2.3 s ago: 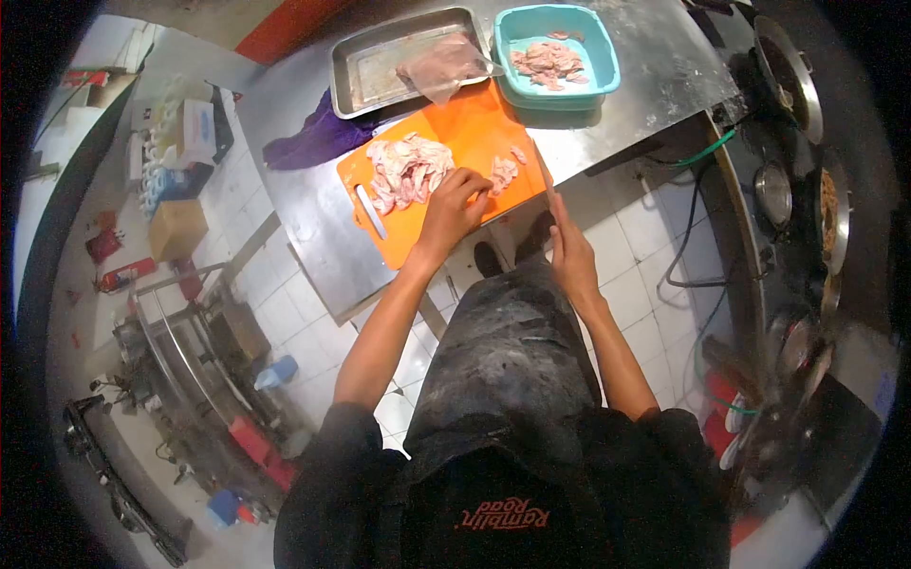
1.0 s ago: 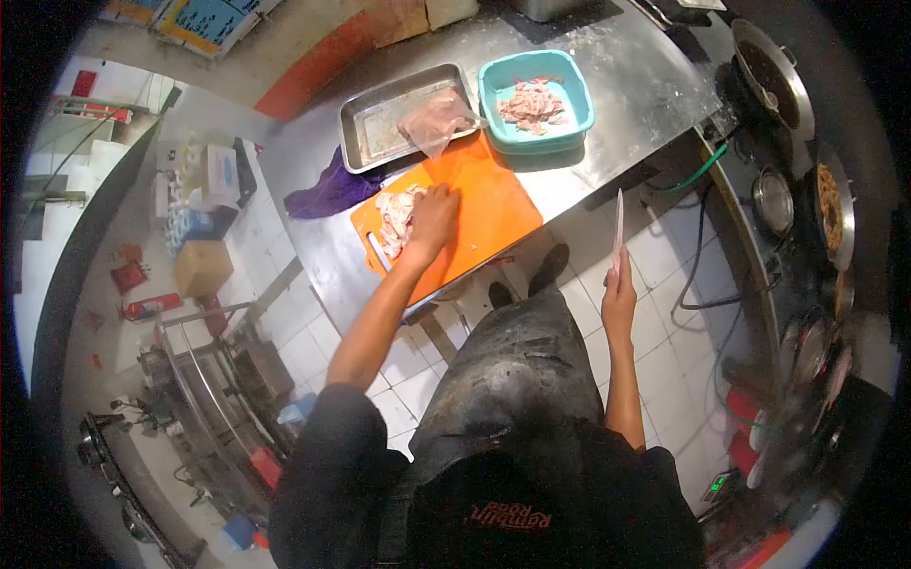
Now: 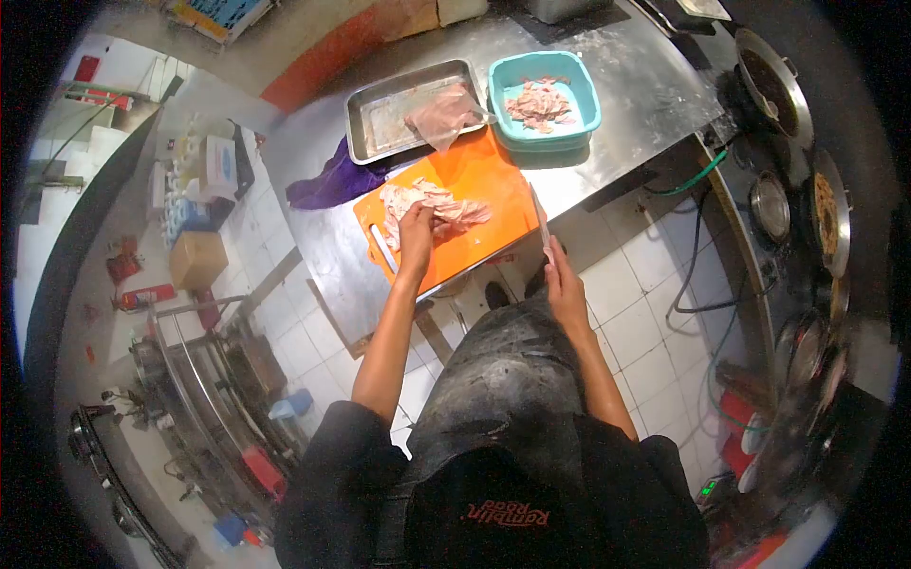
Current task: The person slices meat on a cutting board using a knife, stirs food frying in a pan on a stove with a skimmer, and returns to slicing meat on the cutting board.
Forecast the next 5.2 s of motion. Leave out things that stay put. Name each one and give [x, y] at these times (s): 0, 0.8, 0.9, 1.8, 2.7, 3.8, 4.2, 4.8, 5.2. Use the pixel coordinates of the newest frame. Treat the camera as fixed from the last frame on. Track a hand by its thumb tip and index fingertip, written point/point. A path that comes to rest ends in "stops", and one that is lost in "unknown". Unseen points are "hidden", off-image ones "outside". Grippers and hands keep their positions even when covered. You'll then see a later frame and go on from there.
knife with pink handle: [542, 225] [539, 223] [541, 223] [533, 233] [531, 225] [488, 213] [491, 216] [502, 233] [527, 249]
strip of raw meat: [461, 212] [440, 206] [455, 207] [477, 227] [479, 232] stops
left hand: [431, 207]/[440, 207] [451, 214]/[450, 210] [456, 208]/[453, 206] [431, 247]/[424, 243] [448, 258]/[449, 252] [495, 233]/[498, 224] [494, 231]/[497, 222] [496, 232]/[497, 225] [482, 238]/[478, 230]
right hand: [551, 264]/[554, 236] [550, 265]/[553, 235] [550, 264]/[555, 235] [545, 271]/[547, 243] [548, 264]/[545, 236] [508, 251]/[501, 218] [514, 259]/[507, 225] [525, 280]/[518, 245] [549, 297]/[544, 264]

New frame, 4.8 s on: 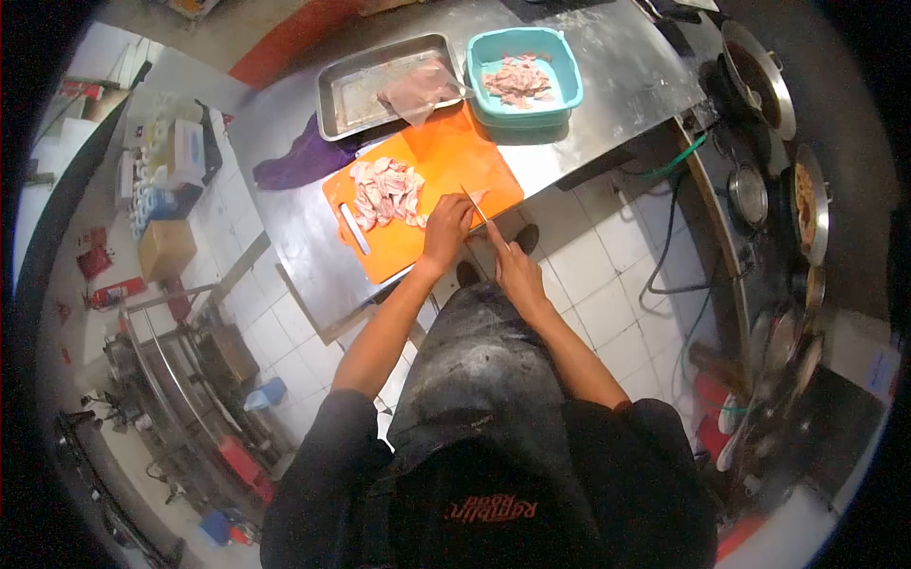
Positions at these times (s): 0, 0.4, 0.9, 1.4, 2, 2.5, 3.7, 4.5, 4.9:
knife with pink handle: [478, 211] [505, 228] [476, 230] [472, 225] [462, 214] [463, 216] [504, 195] [477, 207] [483, 203]
left hand: [472, 210]/[473, 202] [458, 216]/[453, 207] [462, 218]/[460, 212] [459, 218]/[458, 212] [461, 223]/[460, 213] [461, 225]/[461, 217] [463, 205]/[457, 192] [428, 235]/[426, 227] [454, 225]/[450, 218]
right hand: [501, 259]/[495, 223] [528, 277]/[523, 243] [498, 276]/[492, 242] [489, 271]/[483, 236] [482, 259]/[476, 224] [485, 258]/[476, 222] [518, 233]/[519, 202] [500, 254]/[496, 220] [501, 250]/[497, 217]

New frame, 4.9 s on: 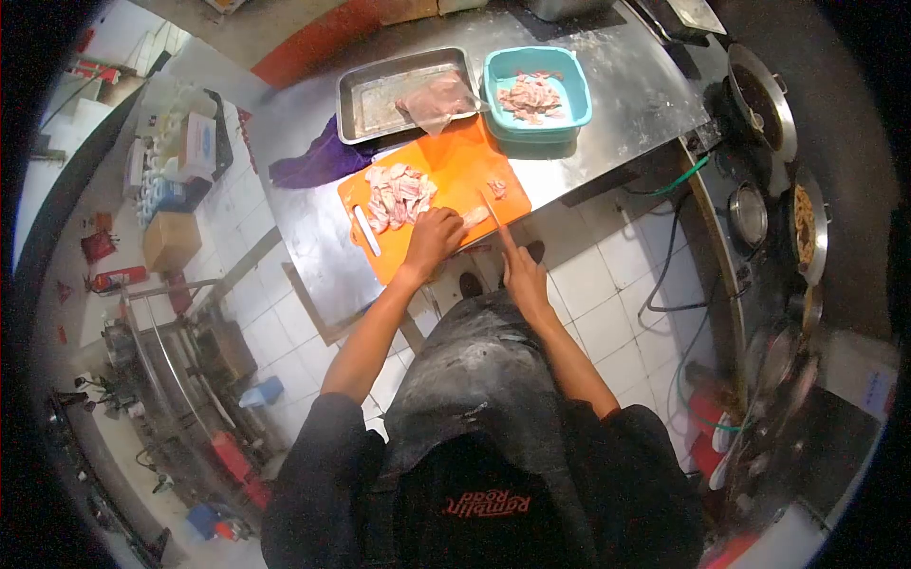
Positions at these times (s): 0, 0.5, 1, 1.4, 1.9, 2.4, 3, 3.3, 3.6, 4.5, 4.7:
knife with pink handle: [492, 212] [485, 232] [486, 236] [488, 236] [498, 252] [472, 242] [471, 244] [464, 232] [458, 220] [461, 251] [464, 250]
strip of raw meat: [468, 219] [473, 218] [475, 218] [475, 219] [475, 217] [469, 218] [468, 219] [469, 218] [469, 217] [452, 226] [450, 227]
left hand: [464, 232]/[461, 225] [475, 225]/[474, 217] [475, 224]/[476, 216] [475, 224]/[474, 217] [476, 226]/[474, 219] [461, 235]/[459, 227] [461, 234]/[460, 229] [462, 234]/[460, 228] [461, 234]/[460, 231] [444, 243]/[441, 236] [447, 241]/[446, 234]
right hand: [508, 258]/[505, 226] [501, 276]/[498, 242] [501, 275]/[496, 238] [502, 283]/[497, 247] [517, 301]/[511, 264] [484, 284]/[482, 250] [486, 291]/[481, 254] [484, 274]/[478, 237] [480, 269]/[472, 232] [488, 292]/[473, 255] [494, 289]/[476, 255]

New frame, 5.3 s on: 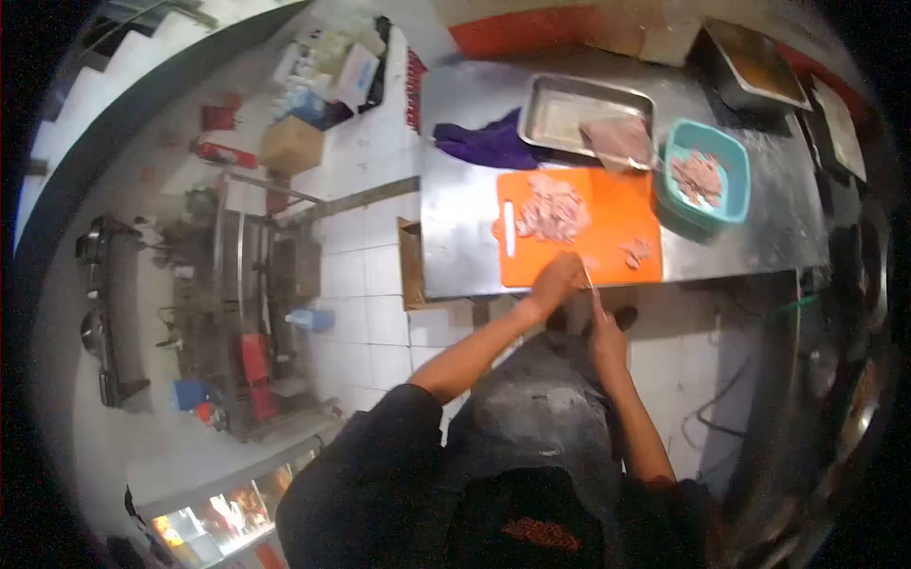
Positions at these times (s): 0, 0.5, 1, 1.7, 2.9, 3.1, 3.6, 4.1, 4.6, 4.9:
knife with pink handle: [591, 284] [633, 266] [678, 282] [755, 284] [711, 290] [657, 259] [642, 236] stops
strip of raw meat: [631, 255] [629, 249] [632, 250] [788, 187] hidden hidden hidden hidden hidden hidden
left hand: [582, 277]/[581, 271] [589, 276]/[591, 269] [628, 273]/[630, 268] [752, 142]/[769, 132] [709, 204]/[714, 188] [664, 261]/[664, 251] [710, 328]/[716, 324] [835, 310]/[824, 303] [797, 416]/[792, 419] [793, 357]/[788, 354]
right hand: [598, 328]/[598, 291] [638, 314]/[648, 282] [675, 324]/[688, 299] [753, 317]/[762, 291] [710, 328]/[721, 300] [669, 304]/[671, 272] [719, 380]/[728, 369] [738, 477]/[747, 472] [818, 400]/[815, 392] [802, 408]/[802, 407]

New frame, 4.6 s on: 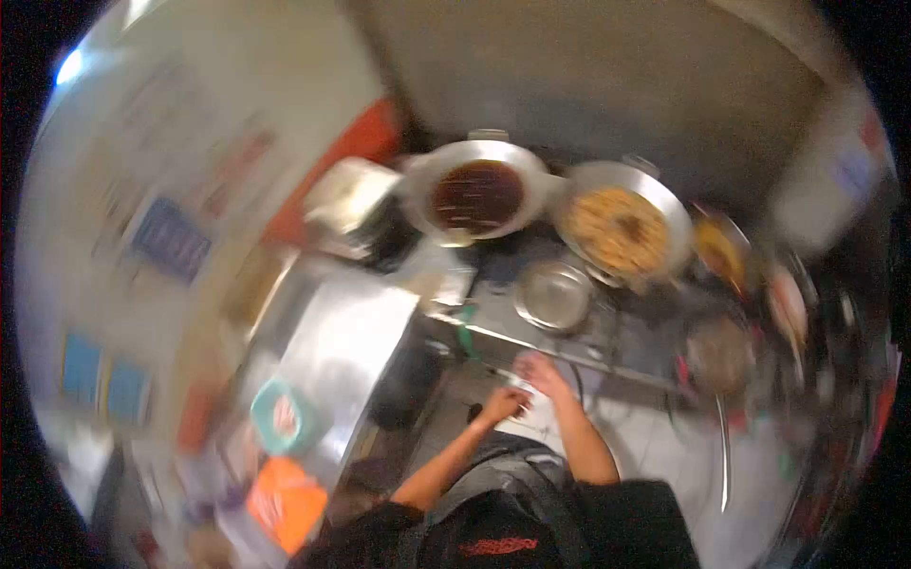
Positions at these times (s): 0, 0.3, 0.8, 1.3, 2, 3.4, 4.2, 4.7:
wire mesh skimmer: [554, 296] [554, 296] [574, 250] hidden hidden [596, 206] [663, 212] [612, 224]
left hand: [526, 397]/[531, 400] [459, 389]/[462, 389] [411, 440]/[413, 448] [434, 434]/[439, 438] [456, 452]/[461, 452] [441, 434]/[445, 439] [450, 451]/[446, 452] [444, 457]/[447, 460]
right hand: [529, 356]/[521, 357] [547, 365]/[545, 365] [561, 359]/[575, 344] [574, 298]/[582, 286] [632, 274]/[632, 271] [651, 282]/[649, 260] [687, 268]/[691, 255] [648, 264]/[647, 260]

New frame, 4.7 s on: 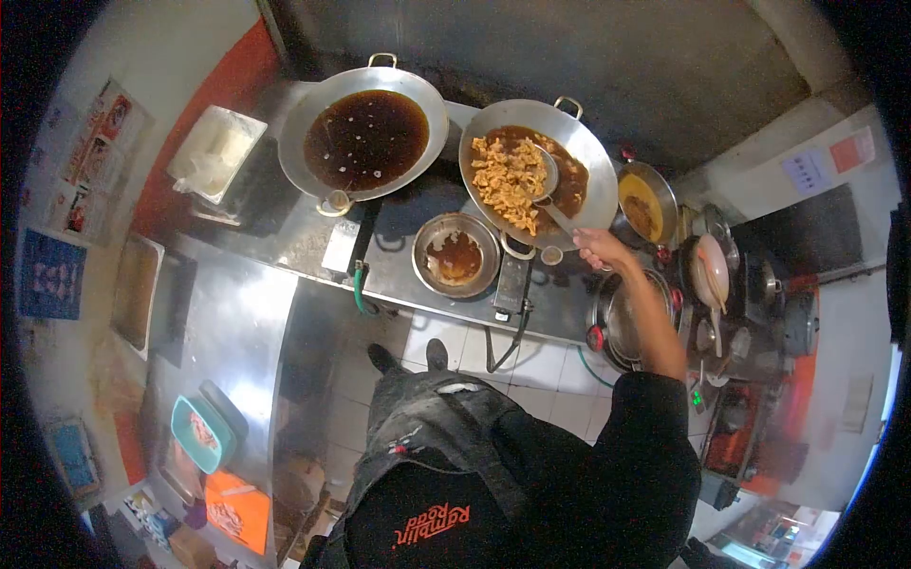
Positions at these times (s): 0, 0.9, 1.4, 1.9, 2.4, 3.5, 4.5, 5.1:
wire mesh skimmer: [530, 174] [530, 162] [542, 169] [550, 165] [542, 196] [445, 220] [452, 257] [452, 257]
left hand: [362, 438]/[366, 439] [365, 432]/[368, 433] [359, 423]/[363, 424] [361, 428]/[364, 430] [354, 428]/[360, 428] [374, 520]/[375, 517] [348, 474]/[349, 472] [348, 424]/[348, 421]
right hand: [574, 240]/[571, 231] [598, 275]/[597, 249] [595, 275]/[594, 247] [594, 264]/[594, 244] [599, 293]/[598, 273] [470, 343]/[478, 320] [567, 265]/[571, 261] [565, 254]/[569, 243]

